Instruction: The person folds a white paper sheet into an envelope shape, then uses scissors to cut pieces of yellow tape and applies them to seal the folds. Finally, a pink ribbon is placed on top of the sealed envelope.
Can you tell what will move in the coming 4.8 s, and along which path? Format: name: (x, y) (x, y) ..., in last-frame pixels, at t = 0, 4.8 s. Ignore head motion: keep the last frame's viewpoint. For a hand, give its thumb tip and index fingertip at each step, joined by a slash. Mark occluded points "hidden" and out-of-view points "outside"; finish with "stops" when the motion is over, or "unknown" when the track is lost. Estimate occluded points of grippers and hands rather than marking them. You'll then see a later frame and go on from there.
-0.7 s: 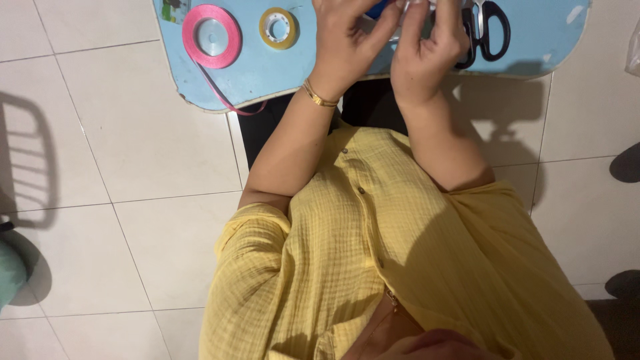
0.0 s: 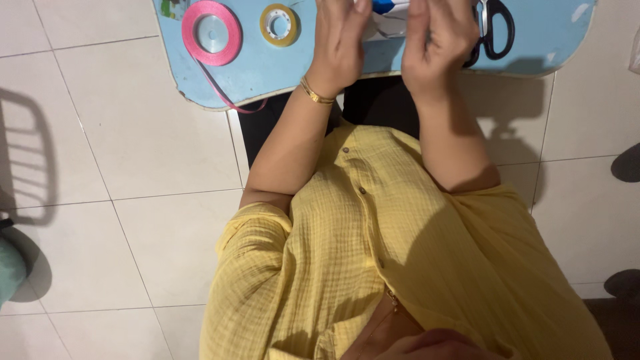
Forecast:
right hand: outside (411, 12)/(399, 7)

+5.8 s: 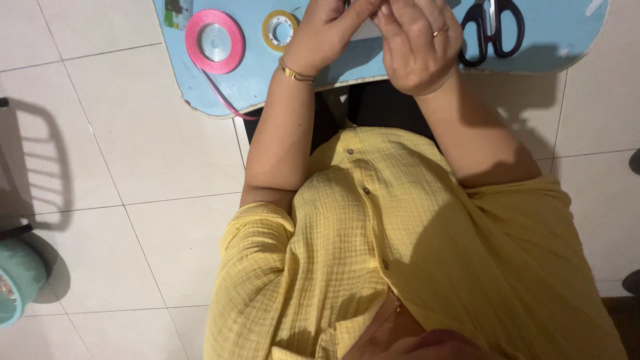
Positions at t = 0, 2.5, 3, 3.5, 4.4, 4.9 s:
white paper-wrapped packet: (366, 20) (398, 4) (394, 11) (394, 14) (372, 13) (381, 12)
left hand: outside/(382, 2) (381, 31)/(384, 22) (388, 43)/(395, 36) (379, 25)/(380, 1) (369, 33)/outside (368, 11)/outside

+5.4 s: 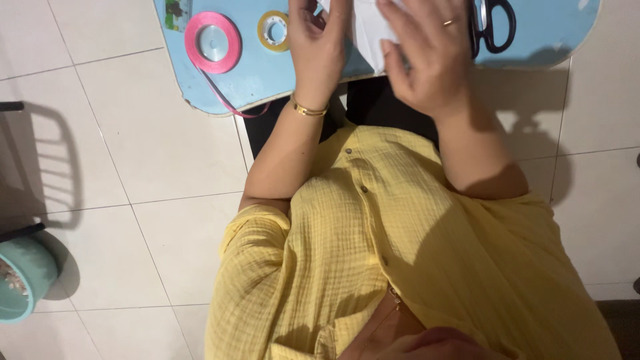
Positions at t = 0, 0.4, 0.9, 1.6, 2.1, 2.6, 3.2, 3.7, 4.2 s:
white paper-wrapped packet: (372, 25) (361, 24) (380, 17) (385, 30) (387, 32) (392, 29) (400, 28) (395, 29) (399, 24)
left hand: outside (342, 2)/(333, 2) (348, 17)/outside (375, 48)/(370, 14) (372, 41)/(369, 11) (367, 39)/(367, 16) (386, 44)/(371, 17) (383, 43)/(370, 18) (382, 41)/(379, 1)
right hand: (392, 41)/(390, 4) (369, 56)/(368, 22) (377, 49)/(369, 27) unknown

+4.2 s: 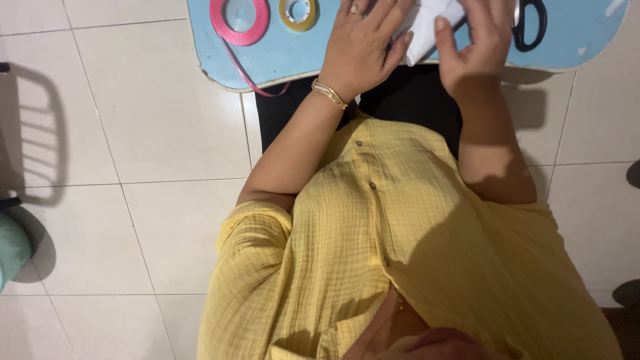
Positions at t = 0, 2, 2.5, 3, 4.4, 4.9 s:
white paper-wrapped packet: (426, 18) (418, 24) (422, 26) (411, 24) (433, 12) (435, 12)
left hand: (407, 34)/outside (413, 39)/outside (411, 39)/outside (409, 41)/outside (405, 8)/outside (298, 38)/(286, 1)

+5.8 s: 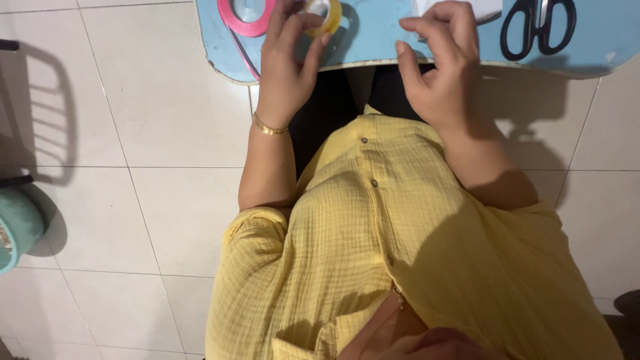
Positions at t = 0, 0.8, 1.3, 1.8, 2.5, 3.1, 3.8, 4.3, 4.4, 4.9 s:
yellow tape roll: (320, 15) (356, 52) (360, 64) (359, 71) (368, 40) (392, 8) (392, 8) (394, 34) (391, 39) (394, 55)
black-handled scissors: (539, 14) (539, 14) (539, 14) (539, 14) (539, 14) outside outside (565, 5) (549, 38) (520, 94)
left hand: (325, 37)/(317, 24) (360, 77)/(352, 66) (369, 83)/(372, 26) (367, 83)/(374, 33) (374, 56)/(384, 11) (395, 35)/outside (394, 37)/outside (394, 59)/outside (391, 62)/outside (390, 79)/(413, 8)
right hand: (404, 45)/(408, 27) (390, 32)/(397, 22) (391, 33)/(399, 33) (390, 31)/(399, 32) (428, 6)/outside (523, 23)/outside (525, 20)/outside (535, 45)/(557, 2) (543, 62)/(541, 33) (534, 104)/(508, 89)

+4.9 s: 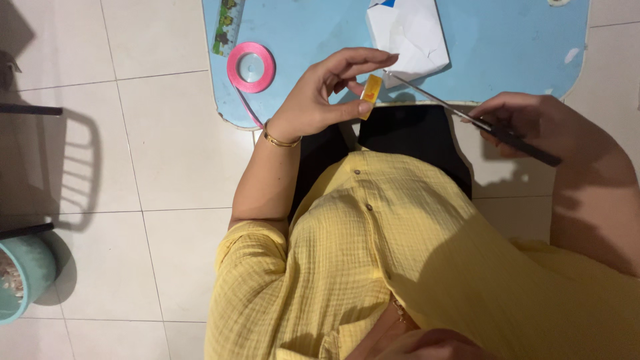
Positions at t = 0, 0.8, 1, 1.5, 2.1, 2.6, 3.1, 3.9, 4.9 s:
white paper-wrapped packet: (409, 38) (409, 38) (409, 38) (409, 38) (409, 38) (409, 38) (409, 38) (409, 38) (416, 27)
yellow tape roll: (371, 92) (372, 95) (373, 94) (370, 99) (369, 107) (367, 109) (348, 92) (320, 56) (314, 55)
black-handled scissors: (478, 123) (475, 115) (475, 113) (476, 113) (472, 115) (468, 118) (507, 60) (499, 47) (479, 61)
left hand: (370, 110)/(382, 59) (371, 115)/(386, 63) (371, 116)/(383, 64) (369, 118)/(385, 69) (367, 124)/(386, 76) (367, 127)/(380, 60) (354, 109)/(354, 33) (326, 70)/(312, 10) (394, 15)/outside
right hand: (494, 132)/(472, 122) (493, 137)/(471, 112) (496, 142)/(470, 112) (494, 136)/(472, 112) (494, 125)/(470, 112) (488, 131)/(470, 113) (509, 91)/(524, 66) (495, 81)/(516, 50) outside

